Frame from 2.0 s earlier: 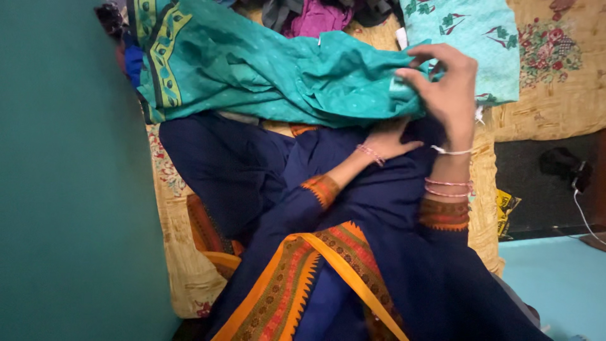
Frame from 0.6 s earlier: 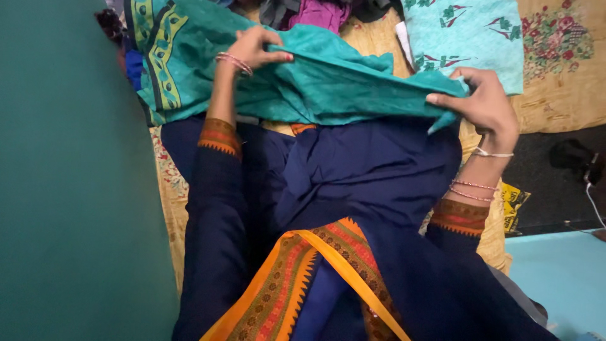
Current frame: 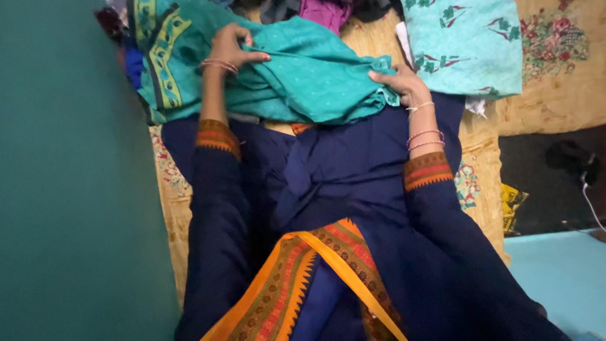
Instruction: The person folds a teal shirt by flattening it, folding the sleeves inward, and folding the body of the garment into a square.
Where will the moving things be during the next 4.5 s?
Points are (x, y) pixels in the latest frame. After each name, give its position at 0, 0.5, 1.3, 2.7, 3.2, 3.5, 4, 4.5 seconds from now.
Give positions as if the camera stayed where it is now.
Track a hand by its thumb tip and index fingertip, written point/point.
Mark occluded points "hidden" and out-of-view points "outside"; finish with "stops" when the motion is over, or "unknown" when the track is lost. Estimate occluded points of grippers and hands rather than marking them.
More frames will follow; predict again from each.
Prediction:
teal shirt: (270, 74) (287, 77) (327, 98) (330, 100) (331, 94) (332, 91) (338, 93) (351, 102)
left hand: (269, 59)/(246, 48) (381, 101)/(370, 69) (357, 122)/(377, 114) (407, 78)/(406, 65) (398, 62)/(399, 39) (404, 156)/(388, 158) (379, 149)/(375, 159) (387, 194)/(383, 186)
right hand: (374, 75)/(385, 73) (428, 89)/(439, 59) (410, 101)/(425, 89) (381, 167)/(387, 156) (378, 153)/(379, 148) (404, 72)/(425, 58) (397, 76)/(413, 44) (436, 79)/(447, 59)

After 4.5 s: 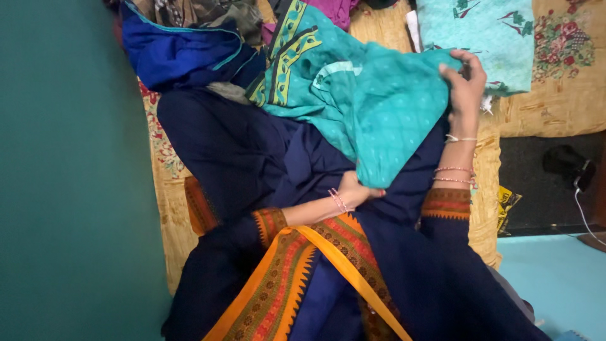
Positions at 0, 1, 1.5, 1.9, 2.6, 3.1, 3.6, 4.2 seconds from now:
teal shirt: (352, 93) (354, 94) (352, 93) (349, 95) (348, 85) (343, 85) (356, 126) (349, 98)
left hand: (382, 188)/(378, 180) (369, 112)/(326, 70) (410, 139)/(439, 115) (353, 65)/(337, 32) (342, 148)/(353, 121) (332, 150)/(352, 128) (328, 109)/(343, 95) (323, 110)/(329, 105)
right hand: (439, 75)/(452, 55) (428, 97)/(432, 76) (420, 103)/(414, 85) (410, 110)/(409, 83) (410, 85)/(425, 69) (408, 115)/(382, 99) (395, 144)/(384, 122) (369, 138)/(343, 88)

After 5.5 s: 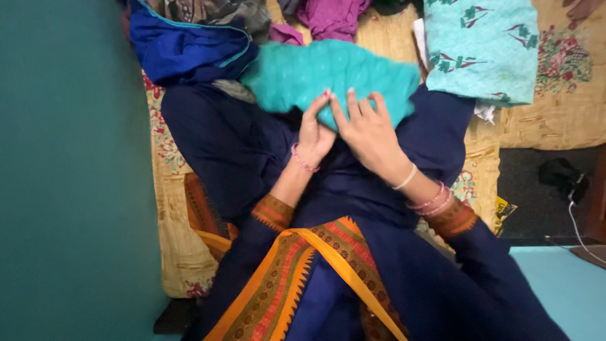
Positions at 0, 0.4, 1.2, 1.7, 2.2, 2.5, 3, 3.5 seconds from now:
teal shirt: (331, 81) (336, 83) (327, 96) (332, 101) (332, 98) (361, 98) (487, 33) (487, 35)
left hand: (323, 95)/(325, 89) (307, 121)/(320, 96) (274, 43)/(281, 11) (290, 100)/(317, 97) (285, 97)/(308, 89) (345, 105)/(344, 88) (478, 45)/(459, 38) (474, 85)/(456, 69)
right hand: (344, 122)/(336, 93) (370, 98)/(357, 74) (363, 139)/(353, 88) (366, 128)/(353, 87) (355, 116)/(349, 95) (389, 101)/(396, 73) (512, 34)/(529, 12) (504, 10)/outside

